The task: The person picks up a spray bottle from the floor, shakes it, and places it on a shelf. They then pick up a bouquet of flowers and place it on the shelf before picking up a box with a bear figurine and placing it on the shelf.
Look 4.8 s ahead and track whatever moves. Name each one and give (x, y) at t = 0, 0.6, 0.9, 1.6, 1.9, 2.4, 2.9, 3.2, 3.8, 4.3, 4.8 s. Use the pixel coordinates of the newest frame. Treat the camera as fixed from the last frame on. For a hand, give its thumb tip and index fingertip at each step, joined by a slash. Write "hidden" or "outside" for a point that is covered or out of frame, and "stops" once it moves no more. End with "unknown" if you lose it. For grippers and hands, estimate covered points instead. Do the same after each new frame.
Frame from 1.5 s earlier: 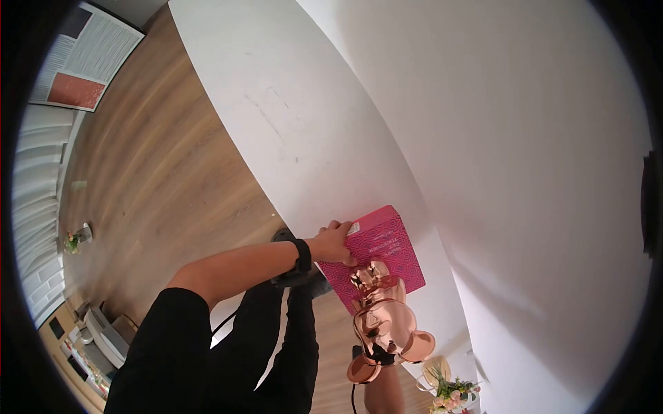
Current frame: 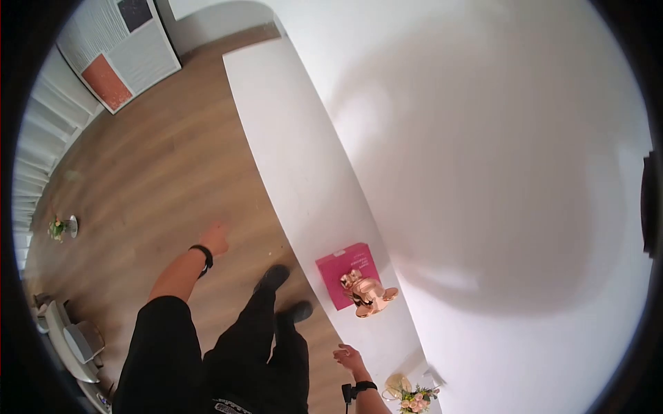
left hand: (223, 242)/(223, 234) (192, 351)/(189, 347) (193, 333)/(190, 325) (320, 278)/(316, 261) (340, 268)/(334, 253) (337, 269)/(328, 253) (330, 278)/(321, 263) (328, 287)/(320, 272) (335, 294)/(324, 287) (340, 296)/(328, 290) (229, 269)/(229, 264)
right hand: (334, 353)/(338, 346) (341, 368)/(345, 360) (345, 381)/(347, 376) (344, 319)/(351, 314) (348, 306)/(345, 301) (341, 299)/(343, 293) (361, 298)/(363, 292) (370, 287)/(375, 283) (377, 286)/(382, 282) (380, 288)/(383, 284) (351, 339)/(353, 331)

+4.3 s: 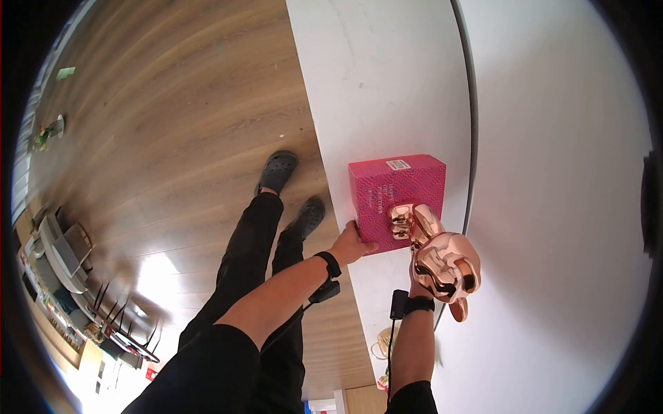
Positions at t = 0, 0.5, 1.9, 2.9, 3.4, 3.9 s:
left hand: (379, 246)/(360, 225) (196, 177)/(200, 165) (94, 275)/(99, 269) (97, 297)/(101, 297) (69, 287)/(73, 290) (56, 223)/(59, 223)
right hand: (436, 246)/(440, 239) (373, 307)/(378, 295) (362, 380)/(367, 371) (245, 394)/(251, 386) (227, 389)/(232, 381) (182, 382)/(189, 376)

